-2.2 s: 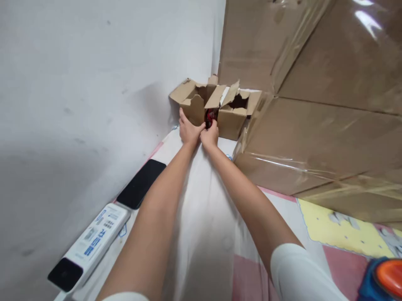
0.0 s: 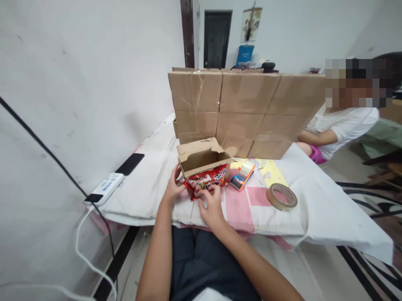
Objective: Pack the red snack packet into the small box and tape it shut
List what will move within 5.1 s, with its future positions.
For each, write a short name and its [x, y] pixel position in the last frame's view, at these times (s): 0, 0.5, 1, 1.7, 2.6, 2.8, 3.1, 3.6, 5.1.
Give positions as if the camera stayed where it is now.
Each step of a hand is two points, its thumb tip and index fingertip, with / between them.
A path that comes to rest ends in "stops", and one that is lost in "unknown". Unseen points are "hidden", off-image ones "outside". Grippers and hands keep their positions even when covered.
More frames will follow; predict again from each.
small cardboard box: [204, 162] [204, 166] [204, 170] [204, 176] [206, 176] [205, 175] [204, 173] stops
red snack packet: [205, 181] [199, 191] [207, 181] [191, 174] [202, 171] stops
right hand: [202, 200]/[198, 195] [210, 193]/[205, 187] [222, 182]/[220, 172] [200, 176]/[197, 173] [230, 168]/[233, 149] [232, 163]/[228, 153] [229, 156]/[227, 151] [226, 161]/[228, 157] [235, 159]/[229, 153]

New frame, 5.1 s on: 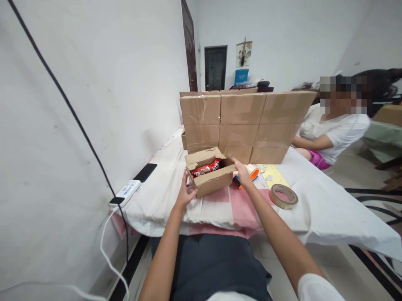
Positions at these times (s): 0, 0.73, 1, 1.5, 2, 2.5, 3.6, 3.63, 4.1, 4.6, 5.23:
orange and blue tape dispenser: [250, 176] [250, 176] [250, 176] [250, 176] [250, 176] [245, 177] [247, 176] [246, 176] [244, 179] [244, 179] [240, 181]
left hand: [197, 189]/[185, 171] [188, 173]/[187, 169] [189, 173]/[184, 163] [190, 173]/[194, 171] [212, 182]/[210, 173] [211, 181]/[210, 170] [243, 191]/[243, 183] [243, 191]/[243, 183] [243, 192]/[243, 186] [243, 191]/[243, 187] [239, 190]/[238, 191]
right hand: [236, 161]/[230, 157] [234, 167]/[226, 161] [227, 163]/[227, 154] [229, 167]/[225, 166] [231, 166]/[226, 168] [246, 173]/[247, 175] [249, 171]/[248, 171] [249, 171]/[248, 171] [245, 172]/[246, 176] [247, 171]/[247, 178] [244, 171]/[244, 179]

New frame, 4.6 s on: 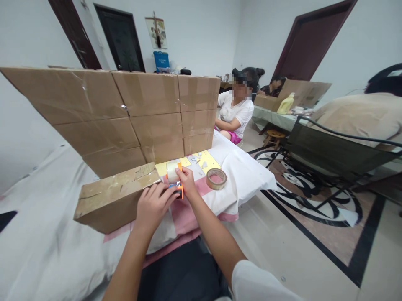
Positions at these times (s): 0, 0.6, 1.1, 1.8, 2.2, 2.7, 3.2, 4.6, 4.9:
left hand: [177, 195]/[175, 190] [171, 196]/[171, 197] [171, 193]/[170, 193] [170, 198]/[173, 207] [170, 204]/[171, 211] [176, 215]/[175, 226] [173, 216]/[173, 226] [160, 218]/[163, 225] [155, 220]/[159, 225]

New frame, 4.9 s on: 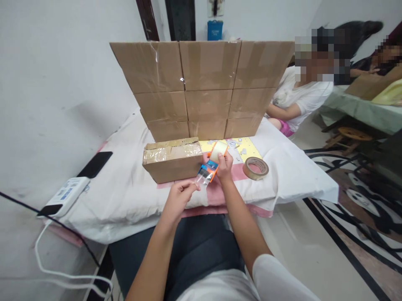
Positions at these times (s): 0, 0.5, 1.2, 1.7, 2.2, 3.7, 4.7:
left hand: [198, 185]/[199, 191] [197, 186]/[198, 191] [201, 183]/[199, 191] [204, 177]/[198, 189] [205, 179]/[199, 191] [200, 178]/[198, 192] [205, 181]/[198, 193]

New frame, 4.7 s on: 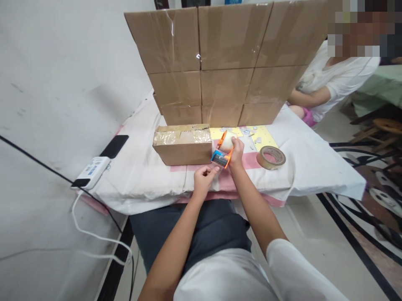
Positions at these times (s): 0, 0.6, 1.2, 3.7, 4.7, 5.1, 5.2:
orange and blue tape dispenser: hidden [224, 149] [235, 146] hidden [231, 132] stops
strip of clear tape: hidden hidden [208, 168] [189, 149] hidden hidden hidden
left hand: [219, 166]/[210, 177] [219, 166]/[210, 176] [210, 167]/[202, 178] [200, 171]/[211, 175] [184, 150]/[192, 140] [185, 161]/[191, 154] [186, 161]/[189, 154]

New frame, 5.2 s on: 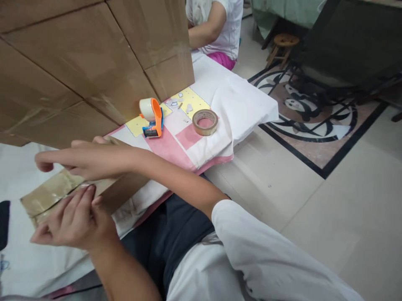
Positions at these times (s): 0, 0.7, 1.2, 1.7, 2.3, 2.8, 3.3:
small cardboard box: [85, 186] [95, 184] [98, 181] [97, 182] [127, 167] [226, 69] [201, 44]
left hand: [98, 196]/[95, 185] [100, 191]/[91, 189] [113, 185]/[96, 176] [115, 186]/[100, 178] [125, 189]/[110, 185] [118, 183]/[115, 181] [13, 205]/outside
right hand: [83, 179]/[80, 186] [77, 156]/[51, 167] [83, 164]/[67, 172] [97, 160]/[80, 143] [173, 178]/[158, 136] [232, 85]/[251, 56] [171, 68]/[171, 40]

